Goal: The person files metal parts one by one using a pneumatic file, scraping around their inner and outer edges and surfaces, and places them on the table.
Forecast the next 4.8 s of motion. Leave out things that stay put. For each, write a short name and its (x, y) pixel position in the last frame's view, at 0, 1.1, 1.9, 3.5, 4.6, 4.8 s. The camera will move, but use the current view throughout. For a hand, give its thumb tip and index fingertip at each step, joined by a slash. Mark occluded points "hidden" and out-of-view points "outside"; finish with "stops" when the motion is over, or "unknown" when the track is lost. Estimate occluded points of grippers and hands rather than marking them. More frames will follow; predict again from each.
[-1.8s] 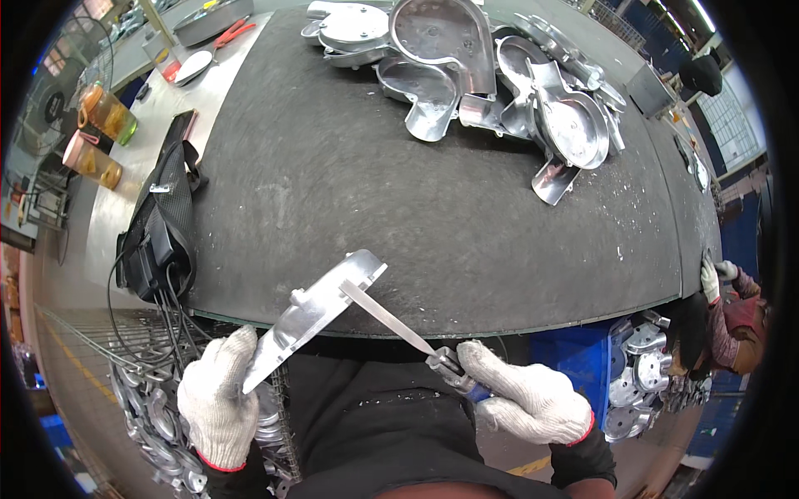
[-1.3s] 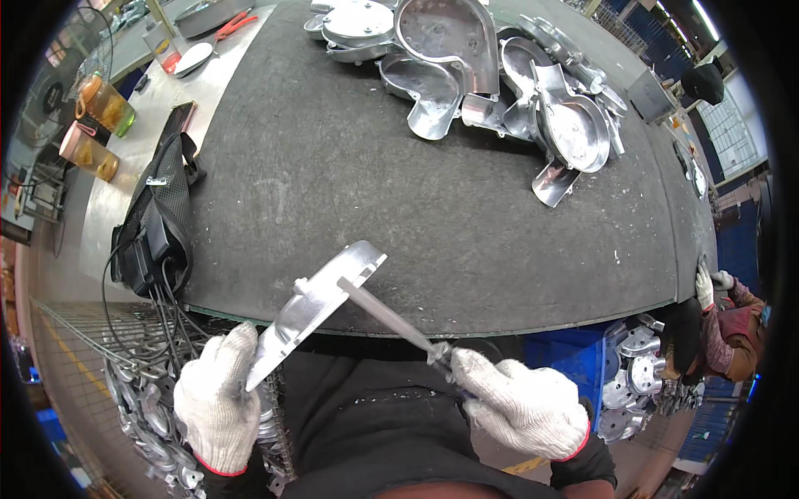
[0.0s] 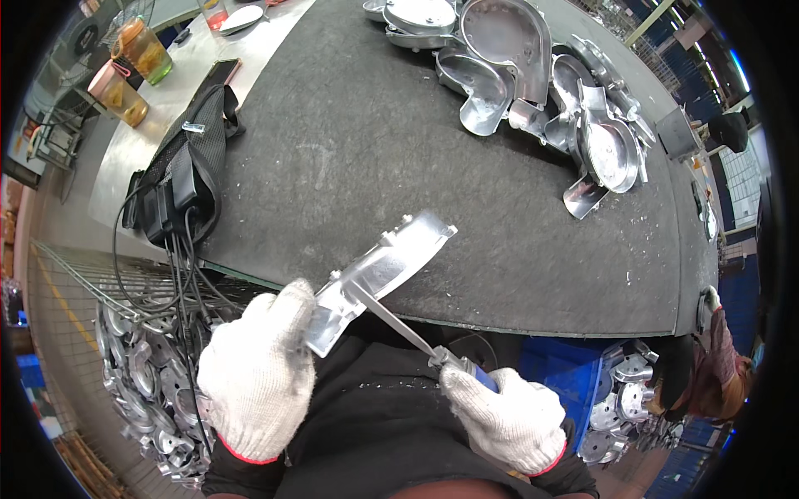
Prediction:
pneumatic file with blue grip: (444, 361) (418, 390) (403, 405) (533, 264) (513, 257) (505, 263)
silver cast metal housing: (381, 273) (378, 280) (369, 286) (243, 378) hidden hidden
left hand: (292, 341)/(304, 291) (285, 345)/(302, 299) (285, 344)/(287, 310) (221, 398)/(228, 397) (483, 77)/(504, 56) (454, 63)/(455, 59)
right hand: (462, 411)/(447, 373) (452, 431)/(431, 376) (444, 429)/(411, 386) (523, 304)/(547, 252) (497, 305)/(528, 260) (491, 303)/(520, 257)

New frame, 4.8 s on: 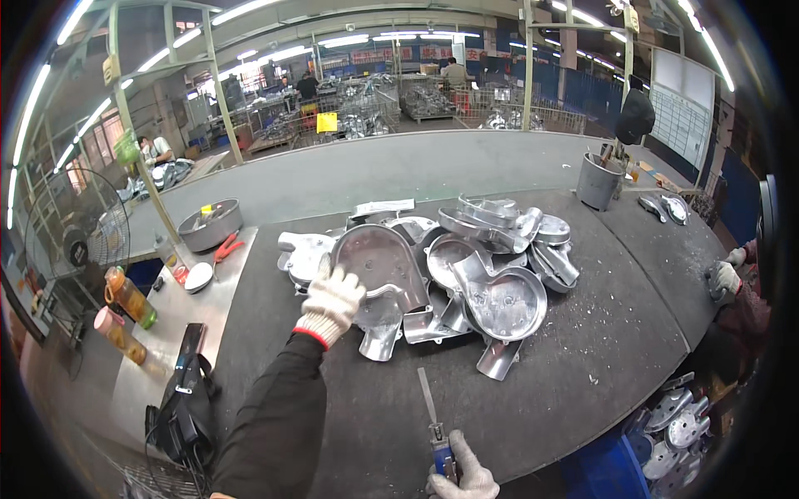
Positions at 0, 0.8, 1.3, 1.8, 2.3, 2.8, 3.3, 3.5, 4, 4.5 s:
pneumatic file with blue grip: (439, 443) (432, 491) outside outside outside outside outside stops
silver cast metal housing: (378, 263) (341, 454) (339, 462) (342, 464) (339, 464) (338, 466) (332, 466) (331, 465) (335, 467) (338, 469)
left hand: (352, 296)/(353, 290) outside/(320, 480) outside/(311, 481) outside/(313, 483) outside/(314, 483) outside/(313, 487) outside/(311, 485) outside/(311, 484) outside/(316, 489) outside/(319, 491)
right hand: (434, 477)/(455, 431) outside/(454, 474) outside outside outside outside outside/(441, 498) outside outside/(444, 498) outside/(441, 494)

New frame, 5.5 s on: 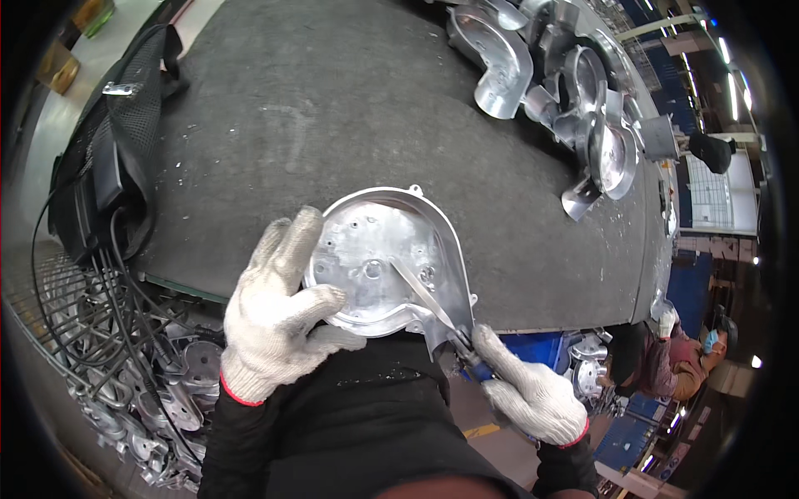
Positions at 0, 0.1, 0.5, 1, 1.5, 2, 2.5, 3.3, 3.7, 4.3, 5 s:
pneumatic file with blue grip: (461, 346) (451, 339) (467, 311) (475, 311) (460, 312) (448, 299) (458, 317) (436, 316) (427, 307) (443, 320) (541, 336)
silver cast metal housing: (383, 263) (379, 262) (383, 265) (388, 265) (384, 264) (394, 254) (394, 252) (392, 251) (387, 251) (391, 251) (373, 229)
left hand: (365, 344)/(332, 298) (360, 343)/(327, 299) (361, 344)/(330, 301) (367, 343)/(336, 298) (359, 344)/(331, 289) (353, 322)/(338, 214) (350, 323)/(333, 215) (347, 323)/(329, 212) (347, 321)/(328, 214) (343, 312)/(329, 214) (453, 266)/(459, 260)
right hand: (483, 394)/(480, 332) (480, 392)/(476, 332) (490, 364)/(487, 301) (496, 361)/(490, 300) (487, 362)/(481, 294) (476, 352)/(466, 282) (489, 365)/(478, 298) (474, 363)/(456, 295) (471, 358)/(449, 288) (497, 359)/(468, 308) (541, 395)/(559, 317)

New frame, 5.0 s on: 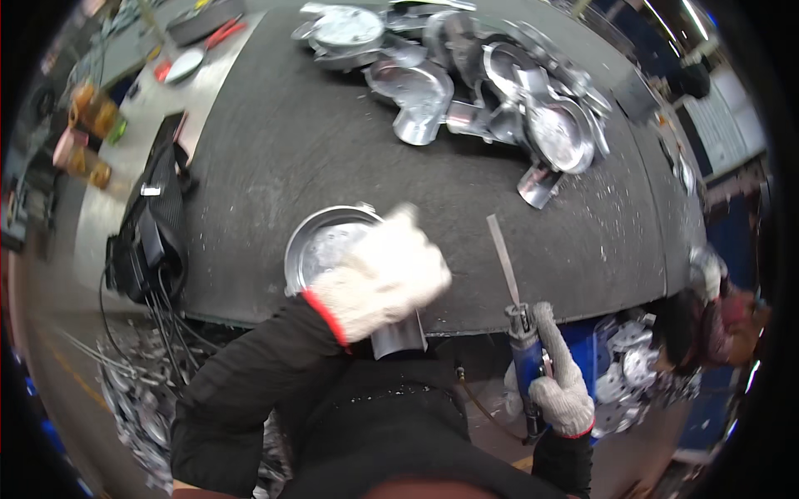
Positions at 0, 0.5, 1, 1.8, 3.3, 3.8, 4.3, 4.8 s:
pneumatic file with blue grip: (521, 327) (393, 349) (368, 314) (384, 361) (407, 322) (381, 361) (411, 322) (397, 356)
silver cast metal housing: (340, 256) (307, 255) (293, 249) (284, 273) (290, 272) (290, 280) (303, 261) (321, 260)
left hand: (412, 275)/(417, 269) (281, 265)/(264, 234) (273, 262)/(251, 229) (272, 285)/(240, 260) (274, 290)/(242, 268) (280, 294)/(248, 274) (276, 286)/(247, 257) (282, 282)/(259, 252)
right hand: (528, 386)/(541, 305) (413, 391)/(401, 329) (388, 373)/(365, 308) (422, 365)/(380, 331) (423, 363)/(391, 325) (402, 369)/(382, 333) (430, 365)/(404, 324) (415, 398)/(410, 337)

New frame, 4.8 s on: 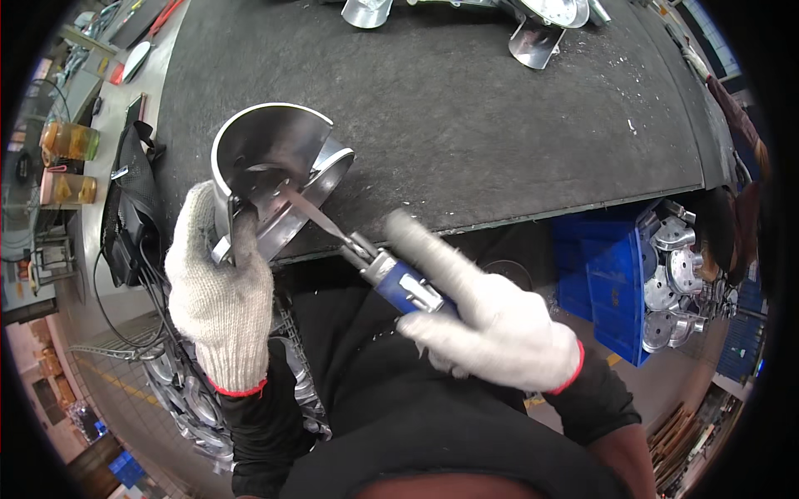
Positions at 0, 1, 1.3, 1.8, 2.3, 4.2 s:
pneumatic file with blue grip: (385, 271) (480, 271) (467, 278) (396, 242) (348, 200) (391, 241)
silver cast metal housing: (277, 178) (347, 140) (311, 146) (240, 188) (241, 188) (259, 171)
left hand: (237, 214)/(209, 191) (320, 231)/(240, 145) (264, 173)/(246, 160) (190, 203)/(173, 161) (192, 191)/(171, 169) (196, 166)/(177, 125)
right hand: (414, 323)/(402, 245) (523, 314)/(486, 247) (477, 334)/(480, 257) (420, 305)/(409, 210) (392, 269)/(361, 172) (439, 228)/(386, 209)

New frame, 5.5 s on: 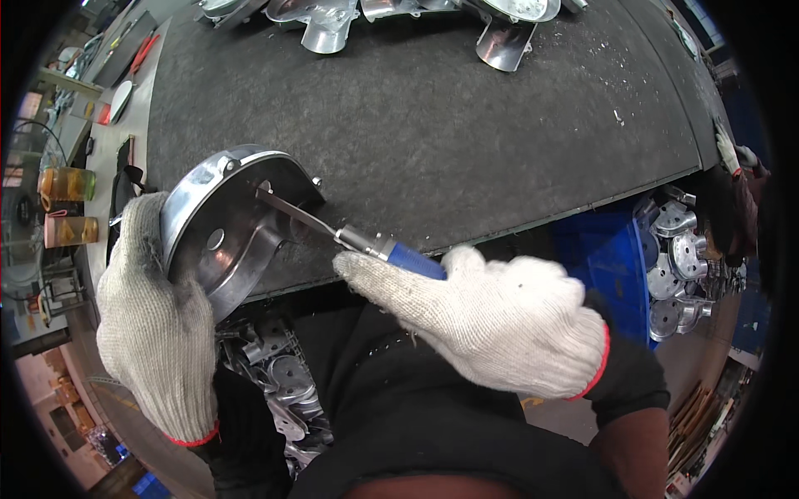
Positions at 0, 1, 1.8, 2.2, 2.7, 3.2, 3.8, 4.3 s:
pneumatic file with blue grip: (381, 249) (471, 283) (399, 310) (393, 303) (383, 332) (398, 310) (409, 322) (382, 366)
silver cast metal housing: (235, 227) (245, 292) (274, 332) (276, 328) (274, 320) (267, 318) (264, 319) (262, 321)
left hand: (183, 252)/(154, 205) (209, 336)/(190, 325) (236, 380)/(216, 360) (230, 384)/(221, 359) (238, 370)/(221, 356) (236, 362)/(213, 354) (231, 365)/(213, 347) (245, 372)/(215, 342)
right hand: (432, 321)/(363, 268) (489, 341)/(475, 277) (436, 336)/(413, 291) (428, 344)/(401, 287) (421, 340)/(384, 303) (435, 354)/(408, 290) (444, 345)/(413, 291) (441, 415)/(405, 358)

